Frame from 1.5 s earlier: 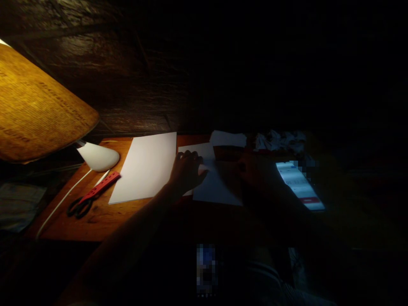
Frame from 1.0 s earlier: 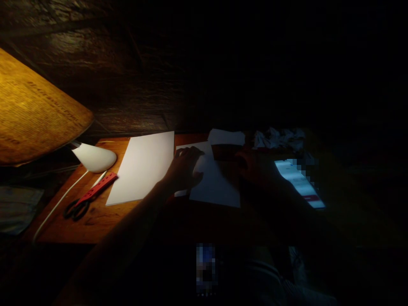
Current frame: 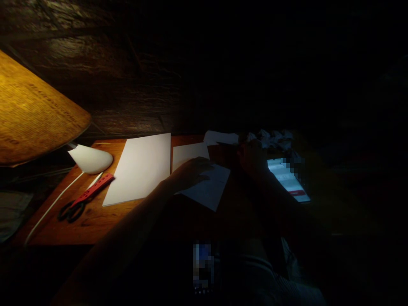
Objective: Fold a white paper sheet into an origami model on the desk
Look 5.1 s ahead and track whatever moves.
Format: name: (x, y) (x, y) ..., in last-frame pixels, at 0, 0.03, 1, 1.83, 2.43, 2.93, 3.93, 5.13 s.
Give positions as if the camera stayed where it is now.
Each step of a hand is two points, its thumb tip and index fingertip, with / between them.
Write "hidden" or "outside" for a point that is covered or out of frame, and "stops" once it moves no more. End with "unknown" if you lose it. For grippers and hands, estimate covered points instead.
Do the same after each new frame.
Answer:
white square paper sheet: (208, 184) (208, 184) (207, 183) (201, 180) stops
red-handled pointed scissors: (237, 149) (236, 149) hidden (244, 143) (244, 151) (245, 148) (244, 188) (233, 177)
left hand: (208, 177)/(215, 170) (208, 176)/(215, 170) (209, 173)/(214, 172) (203, 174)/(209, 175) (203, 174)/(209, 175) (202, 172)/(210, 172) (211, 176)/(208, 161) (214, 180)/(207, 159)

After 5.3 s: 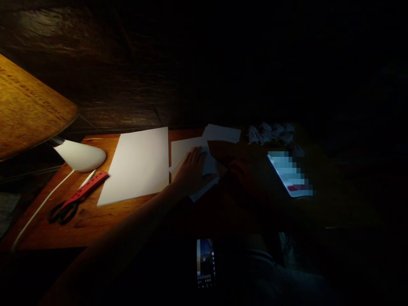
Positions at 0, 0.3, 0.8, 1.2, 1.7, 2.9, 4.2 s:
red-handled pointed scissors: (229, 168) (228, 166) (224, 162) (219, 157) (219, 156) (216, 148) (222, 152)
right hand: (232, 167)/(227, 169) (234, 163)/(230, 165) (227, 160)/(223, 162) (222, 158)/(219, 159) (222, 157)/(220, 158) (223, 150)/(221, 150) (225, 157)/(224, 155)

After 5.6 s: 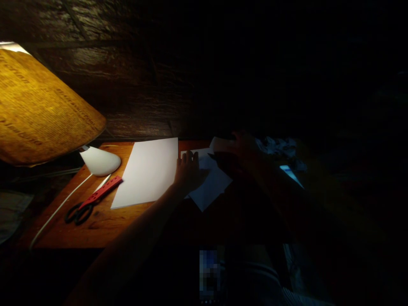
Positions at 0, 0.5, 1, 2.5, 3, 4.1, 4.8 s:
white square paper sheet: (208, 181) (208, 180) (206, 178) (210, 165) stops
red-handled pointed scissors: (226, 159) (225, 160) (226, 160) (247, 150) stops
left hand: (208, 169)/(197, 155) (207, 171)/(197, 161) (204, 170)/(198, 155) (198, 153)/(196, 155) (202, 154)/(200, 158) stops
right hand: (226, 148)/(231, 135) (225, 149)/(223, 143) (231, 168)/(235, 163) (231, 151)/(230, 157) (227, 155)/(232, 161) unknown

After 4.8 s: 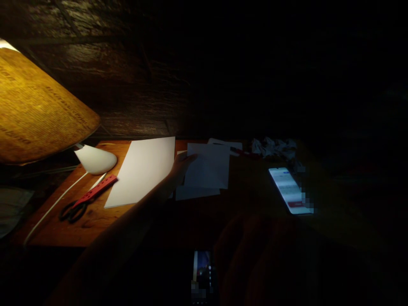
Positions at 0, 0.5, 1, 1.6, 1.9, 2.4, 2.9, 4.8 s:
white square paper sheet: (207, 167) (206, 165) (207, 165) (216, 147) (213, 150) (207, 160) (213, 157) (210, 164)
left hand: (199, 156)/(197, 157) (199, 155)/(196, 156) (200, 155)/(196, 157) (198, 156)/(195, 159) (191, 152)/(189, 157) (201, 159)/(196, 156) (202, 159)/(202, 160) (194, 148)/(197, 154)

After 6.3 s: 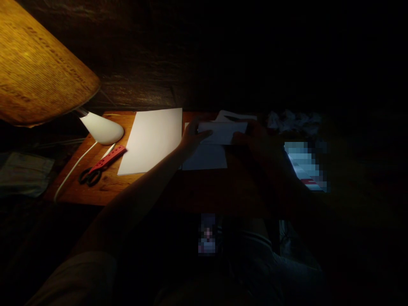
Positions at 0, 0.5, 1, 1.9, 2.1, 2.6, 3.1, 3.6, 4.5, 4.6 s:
white square paper sheet: (222, 133) (221, 131) (218, 132) (218, 130) (217, 125) (221, 125) (226, 123) (227, 134) stops
left hand: (213, 133)/(208, 117) (211, 135)/(210, 121) (207, 137)/(211, 128) (207, 134)/(207, 119) (207, 126)/(199, 109) (212, 129)/(206, 114) (219, 131)/(215, 135) (220, 137)/(215, 139) stops
right hand: (232, 133)/(237, 122) (230, 135)/(236, 118) (234, 139)/(230, 123) (234, 139)/(230, 126) (230, 142)/(229, 126) (222, 140)/(226, 131) (222, 140)/(226, 131) (224, 136)/(224, 132) stops

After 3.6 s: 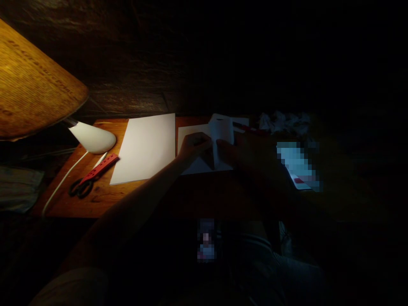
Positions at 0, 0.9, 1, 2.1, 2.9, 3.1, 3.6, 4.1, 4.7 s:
white square paper sheet: (221, 139) (221, 136) (221, 136) (222, 135) (221, 134) (222, 134) (221, 146) stops
right hand: (217, 141)/(218, 137) (217, 139)/(220, 138) (217, 140)/(220, 138) (214, 137)/(218, 132) (213, 136)/(217, 132) (214, 138)/(219, 134) (221, 130)/(223, 133) (225, 128)/(226, 136) (229, 128)/(236, 138)

